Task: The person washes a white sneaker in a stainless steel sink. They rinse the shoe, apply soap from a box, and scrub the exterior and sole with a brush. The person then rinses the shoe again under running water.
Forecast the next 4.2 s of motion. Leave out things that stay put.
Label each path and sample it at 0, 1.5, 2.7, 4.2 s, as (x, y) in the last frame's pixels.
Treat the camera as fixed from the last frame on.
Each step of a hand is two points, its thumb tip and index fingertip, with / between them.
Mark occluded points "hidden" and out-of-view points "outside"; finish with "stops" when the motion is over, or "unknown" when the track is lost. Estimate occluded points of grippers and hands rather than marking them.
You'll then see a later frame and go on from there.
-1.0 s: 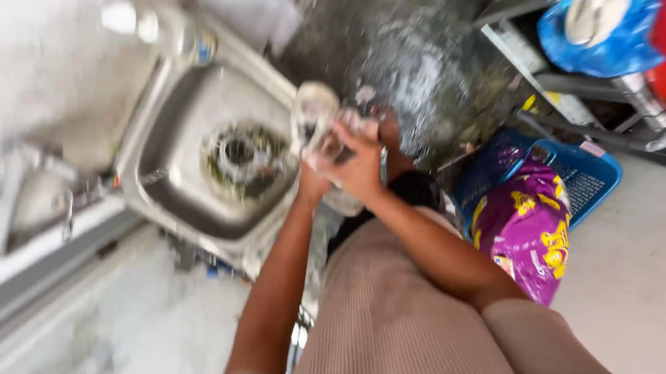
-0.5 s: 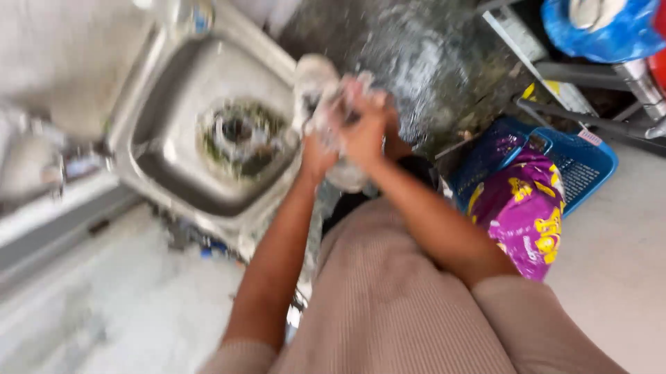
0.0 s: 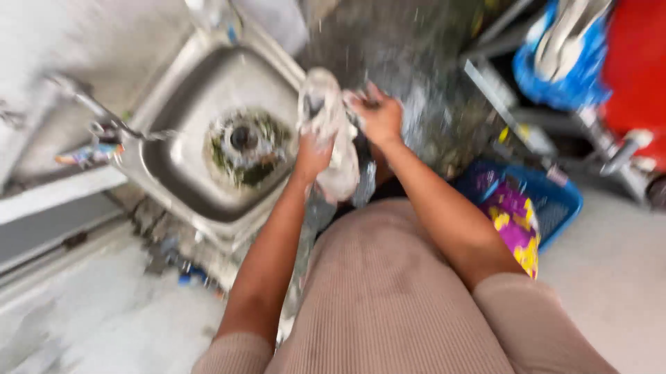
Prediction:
soapy white sneaker: (329, 135) (353, 159) (328, 173) (301, 152)
scrub brush: (361, 104) (387, 132) (391, 87) (366, 194)
left hand: (334, 123)/(333, 127) (362, 190)/(353, 180) (321, 189)/(319, 175) (385, 178)/(365, 99)
right hand: (354, 91)/(363, 77) (362, 161)/(392, 91) (359, 112)/(371, 50) (352, 239)/(378, 162)

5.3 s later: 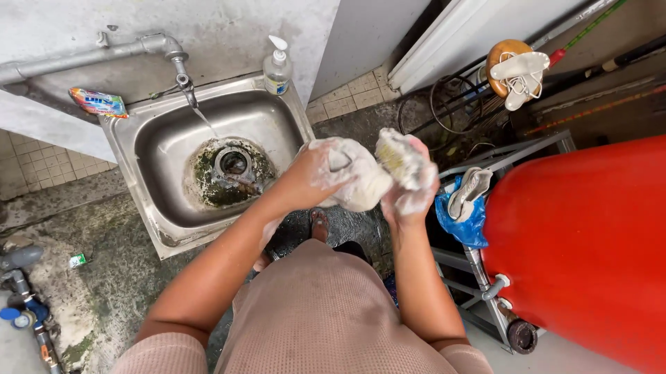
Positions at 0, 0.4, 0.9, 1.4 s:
soapy white sneaker: (352, 172) (311, 134) (323, 91) (296, 140)
scrub brush: (403, 161) (359, 170) (406, 134) (332, 157)
left hand: (360, 170)/(359, 155) (362, 170)/(349, 162) (335, 182)/(341, 155) (314, 176)/(302, 150)
right hand: (427, 164)/(412, 136) (361, 161)/(394, 129) (434, 127)/(411, 116) (329, 174)/(344, 136)

